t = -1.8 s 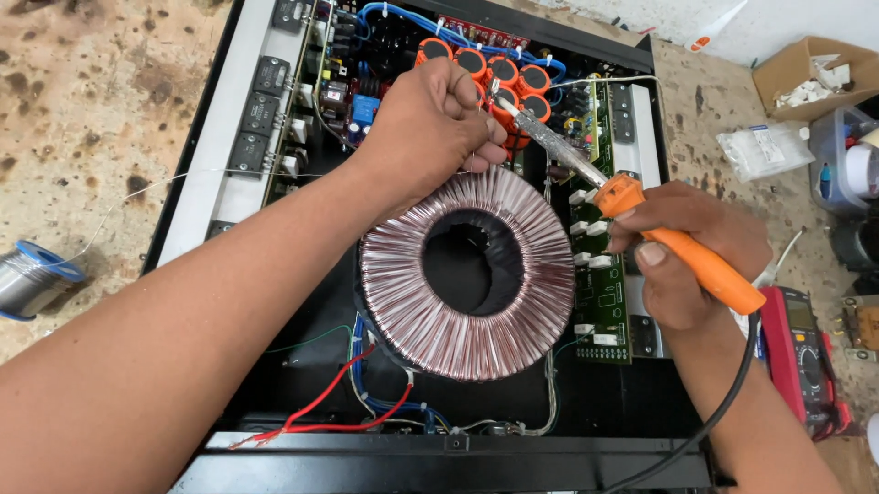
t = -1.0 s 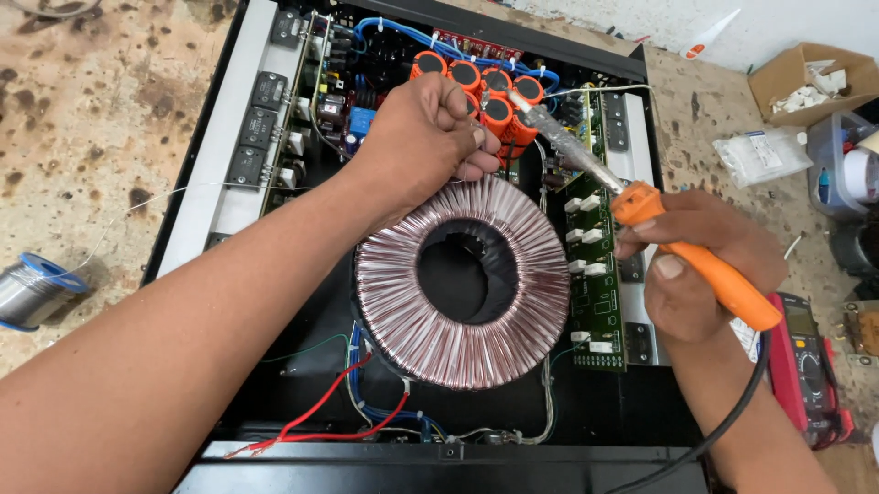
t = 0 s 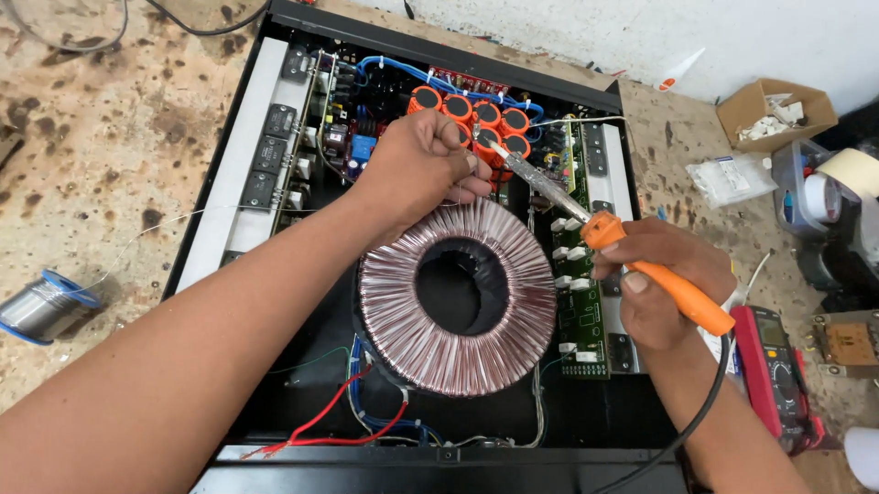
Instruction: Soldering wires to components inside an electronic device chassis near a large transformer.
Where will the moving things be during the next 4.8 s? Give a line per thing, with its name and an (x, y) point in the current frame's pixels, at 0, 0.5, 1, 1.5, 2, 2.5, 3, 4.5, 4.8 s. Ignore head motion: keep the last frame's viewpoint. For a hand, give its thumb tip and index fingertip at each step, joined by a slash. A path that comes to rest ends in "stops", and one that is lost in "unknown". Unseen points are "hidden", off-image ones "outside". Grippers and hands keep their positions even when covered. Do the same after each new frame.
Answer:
orange-handled soldering iron: (614, 240) (604, 236) (608, 234) (610, 237) (607, 237) (607, 237) (602, 239) (622, 236) (578, 145)
left hand: (467, 161)/(457, 145) (468, 164)/(459, 146) (462, 161)/(456, 151) (480, 160)/(469, 134) (476, 148)/(477, 159) (478, 151)/(480, 160) (477, 159)/(473, 163) (479, 151)/(474, 155) (484, 165)/(482, 168)
right hand: (627, 269)/(611, 251) (617, 265)/(600, 248) (620, 265)/(606, 249) (621, 268)/(614, 263) (619, 266)/(608, 254) (621, 267)/(604, 258) (616, 271)/(605, 266) (629, 267)/(613, 250) (537, 195)/(564, 168)

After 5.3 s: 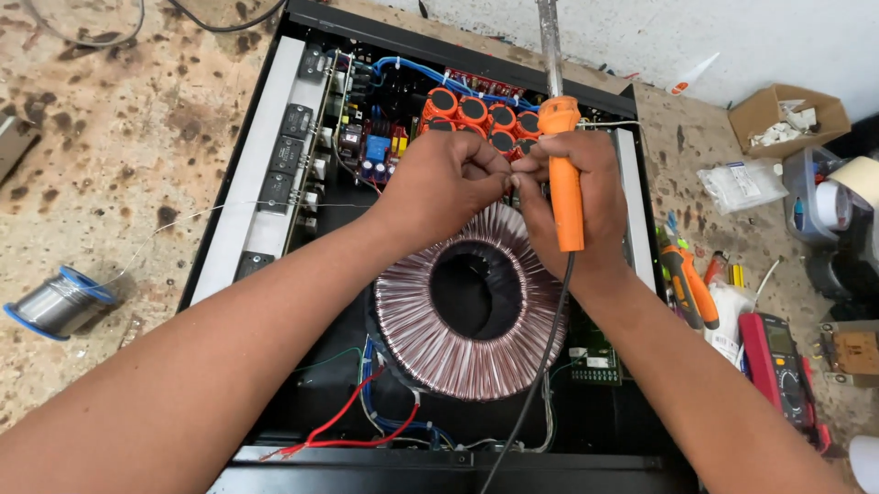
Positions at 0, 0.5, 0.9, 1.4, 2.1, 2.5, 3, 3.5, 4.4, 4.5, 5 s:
orange-handled soldering iron: (560, 130) (659, 132) (652, 243) (635, 238) (622, 237) (620, 238) (617, 237) (621, 239) (640, 250) (635, 249) (623, 241)
thin red and black wires with small metal connector: (508, 163) (502, 147) (496, 144) (497, 145) (494, 140) stops
left hand: (504, 180)/(506, 173) (505, 157)/(496, 174) (491, 161)/(479, 169) (490, 165)/(480, 170) (492, 165)/(482, 170) (490, 160)/(483, 168) (497, 162)/(485, 167) (500, 167)/(489, 171) (500, 163)/(483, 166) stops
right hand: (527, 171)/(550, 144) (636, 183)/(651, 153) (668, 266)/(652, 250) (654, 263)/(637, 246) (638, 265)/(625, 247) (633, 263)/(621, 247) (631, 267)/(618, 247) (633, 266)/(624, 249) (654, 284)/(637, 267) (652, 280)/(634, 266) (636, 268)/(622, 257)

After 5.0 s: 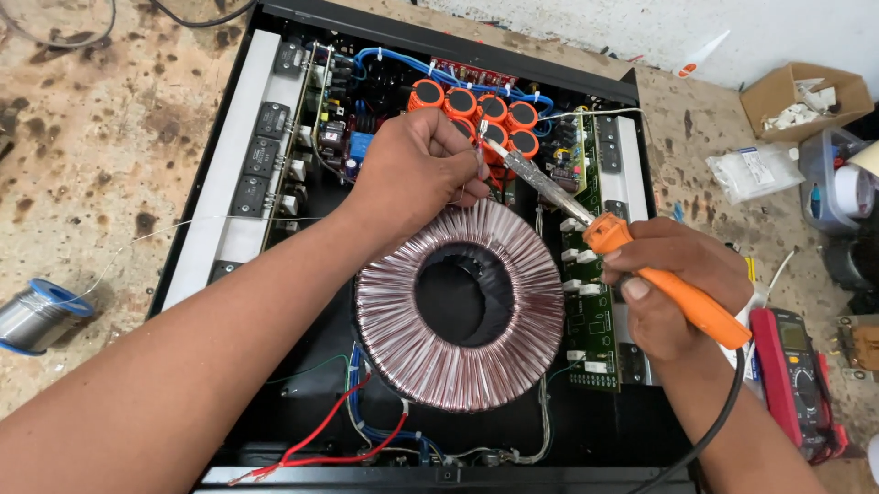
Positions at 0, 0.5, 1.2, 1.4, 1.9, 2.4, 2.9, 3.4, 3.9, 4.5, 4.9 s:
orange-handled soldering iron: (617, 243) (612, 239) (601, 238) (606, 239) (609, 244) (623, 237) (622, 271) (630, 280) (649, 258) (672, 261) (652, 236)
strand of silver solder wire: (231, 217) (232, 216) (228, 217) (231, 220) (238, 219) (239, 211) (239, 204) (245, 199) (238, 204) stops
thin red and black wires with small metal connector: (482, 132) (478, 131) (470, 133) (475, 134) (475, 136) (478, 132) (478, 136) (487, 138) (493, 145) (495, 151) (487, 150)
left hand: (487, 156)/(469, 159) (475, 161)/(465, 157) (477, 162)/(455, 149) (475, 166)/(444, 144) (476, 169)/(441, 157) (473, 164)/(435, 153) (470, 164)/(434, 158) (479, 167)/(440, 163) (473, 171)/(444, 168) (477, 175)/(442, 172) (471, 169)/(450, 170)
right hand: (631, 273)/(616, 259) (627, 270)/(611, 257) (613, 270)/(595, 261) (619, 276)/(600, 261) (625, 280)/(605, 263) (639, 261)/(613, 261) (633, 304)/(616, 286) (640, 320)/(621, 292) (676, 288)/(651, 275) (696, 291)/(677, 279) (667, 274)/(652, 253)

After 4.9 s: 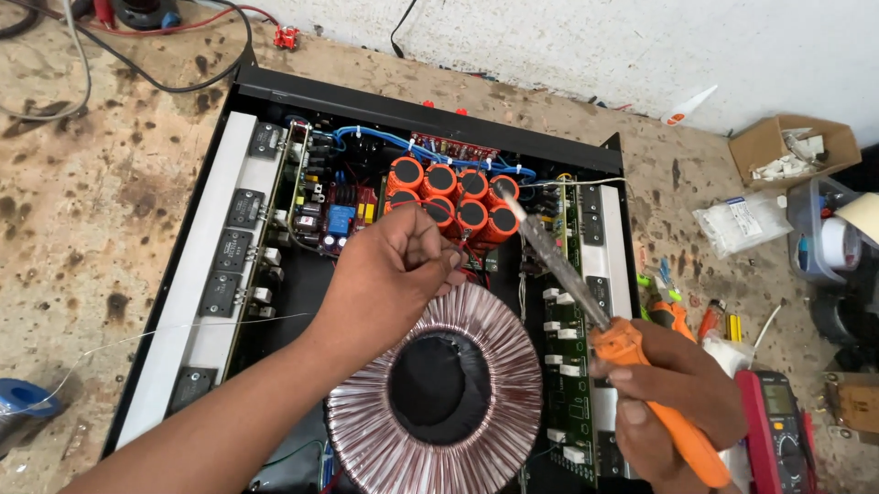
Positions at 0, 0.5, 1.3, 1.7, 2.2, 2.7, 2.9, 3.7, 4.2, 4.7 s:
orange-handled soldering iron: (625, 354) (602, 342) (494, 212) (515, 211) (579, 206) (573, 207) (567, 207) (569, 217) (601, 222) (685, 377)
strand of silver solder wire: (199, 324) (199, 321) (183, 308) (191, 332) (213, 316) (237, 340) (231, 345) (207, 330) (207, 336) (196, 344)
thin red and black wires with small metal connector: (463, 243) (449, 242) (439, 250) (444, 264) (496, 248) (507, 243) (498, 246) (489, 246) (498, 255) (487, 247)
left hand: (448, 258)/(424, 268) (438, 257)/(435, 239) (418, 261)/(406, 180) (418, 283)/(377, 179) (437, 257)/(462, 242) (505, 239)/(499, 201) (492, 255)/(494, 253) (488, 258)/(487, 264) (489, 266)/(487, 270) (482, 265)/(461, 283)
right hand: (638, 400)/(625, 370) (597, 377)/(575, 350) (450, 278)/(480, 216) (453, 270)/(499, 209) (506, 242)/(567, 201) (512, 245)/(565, 205) (517, 248)/(560, 205) (505, 258)/(564, 214) (533, 246)/(592, 228) (706, 418)/(698, 395)

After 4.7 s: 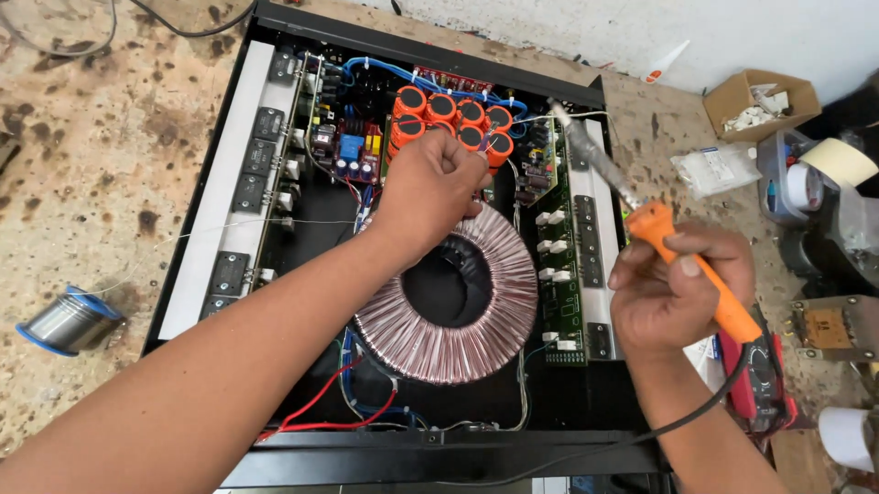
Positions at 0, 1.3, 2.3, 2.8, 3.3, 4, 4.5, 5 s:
orange-handled soldering iron: (659, 233) (539, 101) (630, 242) (624, 239) (613, 241) (605, 246) (598, 244) (606, 248)
right hand: (677, 261)/(670, 250) (482, 156)/(528, 107) (656, 269)/(637, 253) (646, 265)/(632, 249) (627, 267)/(615, 252) (617, 272)/(606, 259) (609, 273)/(600, 258) (613, 277)/(605, 267)

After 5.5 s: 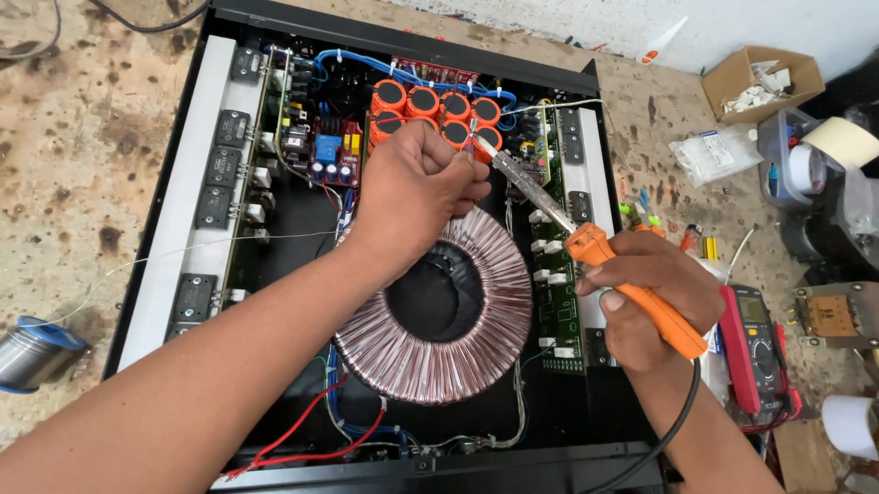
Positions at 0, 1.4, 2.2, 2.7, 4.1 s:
orange-handled soldering iron: (597, 254) (612, 267) (616, 243) (599, 262) (593, 256)
right hand: (605, 290)/(595, 275) (625, 302)/(603, 295) (617, 284)/(600, 269) (609, 299)/(593, 289) (608, 283)/(584, 281)

